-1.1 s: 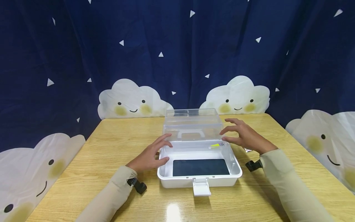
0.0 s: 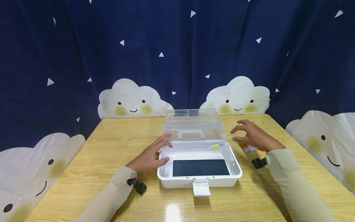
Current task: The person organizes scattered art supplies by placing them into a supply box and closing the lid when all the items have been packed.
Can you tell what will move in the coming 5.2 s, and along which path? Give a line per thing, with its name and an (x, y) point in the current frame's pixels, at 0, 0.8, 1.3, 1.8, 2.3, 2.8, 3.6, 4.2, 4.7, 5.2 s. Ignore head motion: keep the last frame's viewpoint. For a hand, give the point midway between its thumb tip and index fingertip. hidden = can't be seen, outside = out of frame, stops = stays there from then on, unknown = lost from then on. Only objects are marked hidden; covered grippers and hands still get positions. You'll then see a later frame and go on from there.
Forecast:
right hand: (233, 137) (237, 138) (240, 139) (241, 141) (244, 143) (244, 145) (244, 147) (245, 149) stops

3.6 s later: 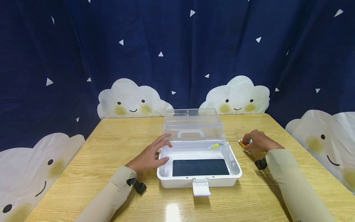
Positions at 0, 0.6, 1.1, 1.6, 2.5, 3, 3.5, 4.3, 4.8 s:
ochre paint tube: (243, 147) (242, 147) (242, 148) (242, 148) (242, 149) (243, 148) (241, 147) (239, 139) (238, 138)
right hand: (244, 146) (245, 149) (246, 149) (245, 149) (246, 150) (247, 149) (245, 147) (243, 142) (241, 139)

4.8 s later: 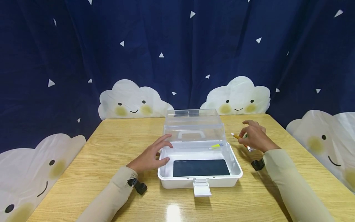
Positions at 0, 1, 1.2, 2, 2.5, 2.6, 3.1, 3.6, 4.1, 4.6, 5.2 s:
ochre paint tube: (239, 138) (237, 134) (235, 133) (231, 131) (228, 131) (227, 131) (223, 134) (221, 136) (219, 138) stops
right hand: (242, 140) (239, 136) (238, 135) (234, 133) (231, 133) (230, 134) (226, 136) (224, 139) (222, 141) stops

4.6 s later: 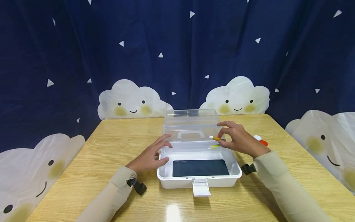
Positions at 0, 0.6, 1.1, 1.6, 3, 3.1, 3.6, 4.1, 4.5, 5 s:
ochre paint tube: (217, 139) (217, 137) (213, 139) (213, 140) (211, 143) stops
right hand: (220, 141) (220, 140) (216, 141) (215, 141) (214, 143) (214, 143) (214, 143) (216, 142) (218, 140) (219, 137)

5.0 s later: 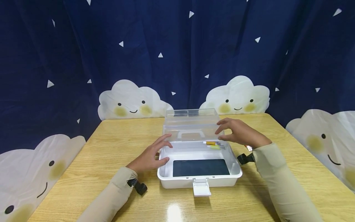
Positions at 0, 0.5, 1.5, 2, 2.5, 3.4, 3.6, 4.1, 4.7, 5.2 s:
right hand: (220, 137) (223, 135) (231, 133) (236, 132) (239, 133) (246, 137) (247, 138) (247, 139) (248, 142) (249, 145)

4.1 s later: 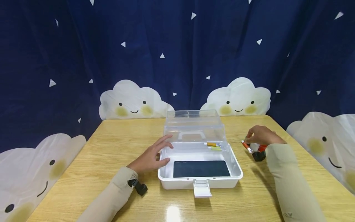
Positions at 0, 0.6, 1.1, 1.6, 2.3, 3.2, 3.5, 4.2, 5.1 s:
right hand: (248, 141) (248, 144) (249, 147) (249, 147) (247, 149) (246, 149) (248, 148) (248, 148) (246, 145)

